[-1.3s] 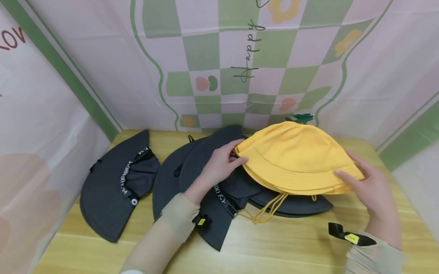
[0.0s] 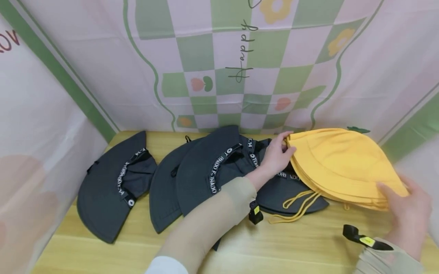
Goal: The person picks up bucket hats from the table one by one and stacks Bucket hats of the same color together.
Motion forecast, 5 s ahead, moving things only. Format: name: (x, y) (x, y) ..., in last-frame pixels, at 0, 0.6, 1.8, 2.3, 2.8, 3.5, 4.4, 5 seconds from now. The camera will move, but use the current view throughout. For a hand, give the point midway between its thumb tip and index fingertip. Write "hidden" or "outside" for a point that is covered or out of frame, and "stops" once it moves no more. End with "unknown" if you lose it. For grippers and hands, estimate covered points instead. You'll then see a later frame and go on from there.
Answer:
dark gray bucket hat with lettered band: (210, 169) (210, 169) (210, 169) (210, 169) (210, 169) (210, 169) (218, 188) (215, 183)
left hand: (304, 139) (308, 145) (315, 155) (312, 149) (283, 144) (256, 158) (251, 162) (247, 161)
right hand: (398, 177) (402, 183) (405, 187) (407, 179) (397, 163) (295, 159) (261, 187) (260, 180)

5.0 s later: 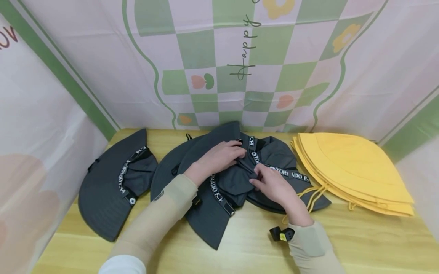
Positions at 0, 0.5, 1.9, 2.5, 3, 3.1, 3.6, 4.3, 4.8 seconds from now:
dark gray bucket hat with lettered band: (217, 185) (220, 187) (247, 175) (246, 172) (247, 176) (249, 174) (254, 175) (264, 174) (266, 173)
dark gray bucket hat with lettered band: (166, 169) (166, 169) (166, 169) (166, 169) (166, 169) (166, 169) (166, 169) (166, 169) (186, 165)
left hand: (249, 160) (247, 147) (230, 135) (211, 140) (216, 144) (216, 145) (215, 147) (214, 181) (215, 198)
right hand: (262, 179) (258, 166) (289, 161) (298, 159) (296, 160) (295, 159) (298, 160) (307, 159) (308, 158)

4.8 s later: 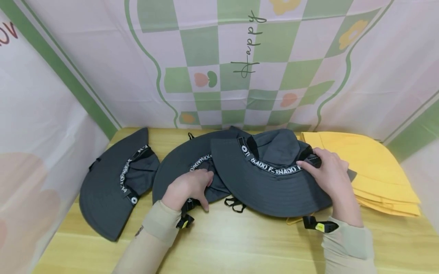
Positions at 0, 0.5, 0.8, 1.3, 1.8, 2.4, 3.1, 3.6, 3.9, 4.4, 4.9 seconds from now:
dark gray bucket hat with lettered band: (274, 171) (276, 170) (274, 170) (285, 169) (284, 167) (277, 167) (239, 179) (229, 238) (229, 241) (233, 238) (236, 242)
dark gray bucket hat with lettered band: (192, 161) (192, 160) (192, 154) (198, 146) (178, 141) (166, 152) (194, 190) (213, 186) (216, 190) (217, 191) (220, 195)
left hand: (217, 198) (215, 187) (212, 174) (195, 150) (165, 129) (148, 123) (178, 127) (198, 135) (201, 142) (198, 166) (202, 176)
right hand: (313, 158) (313, 156) (314, 156) (327, 158) (330, 158) (320, 158) (266, 163) (253, 175) (251, 180) (255, 175) (260, 177)

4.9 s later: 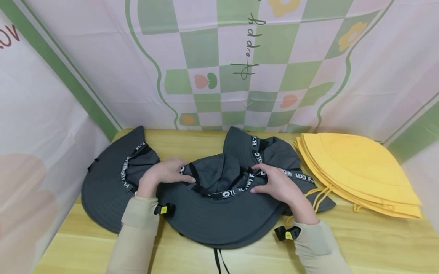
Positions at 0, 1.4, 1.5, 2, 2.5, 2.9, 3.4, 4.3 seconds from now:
dark gray bucket hat with lettered band: (221, 196) (232, 187) stops
left hand: (203, 177) (214, 159) (211, 159) (206, 176) (208, 174) (208, 170) (187, 159) (169, 165)
right hand: (260, 178) (275, 172) (276, 171) (277, 174) (277, 177) stops

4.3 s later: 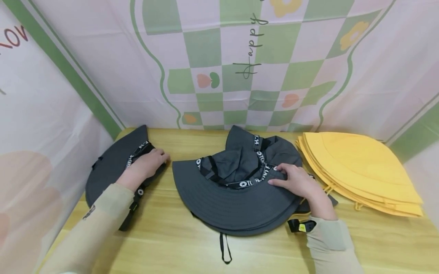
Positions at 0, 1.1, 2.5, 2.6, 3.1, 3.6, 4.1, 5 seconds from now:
dark gray bucket hat with lettered band: (122, 167) (134, 193) (203, 204) (207, 204) (222, 190) (230, 187) (229, 187) (226, 186)
left hand: (171, 164) (168, 161) (217, 153) (219, 152) (225, 140) (232, 138) (225, 149) (205, 164)

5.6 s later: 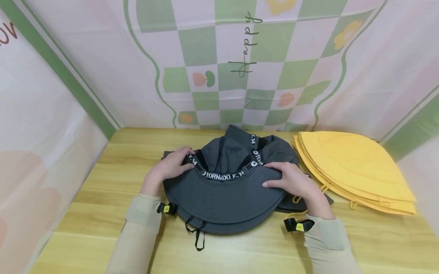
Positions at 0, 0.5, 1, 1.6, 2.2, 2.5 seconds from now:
dark gray bucket hat with lettered band: (224, 180) (220, 183) (218, 186) (218, 186) (211, 184) hidden
dark gray bucket hat with lettered band: (273, 152) (273, 152) (273, 152) (273, 163) (272, 168) hidden
left hand: (204, 159) (200, 168) (195, 173) (191, 173) (186, 171) unknown
right hand: (271, 175) (270, 176) (271, 178) (288, 147) (290, 144) unknown

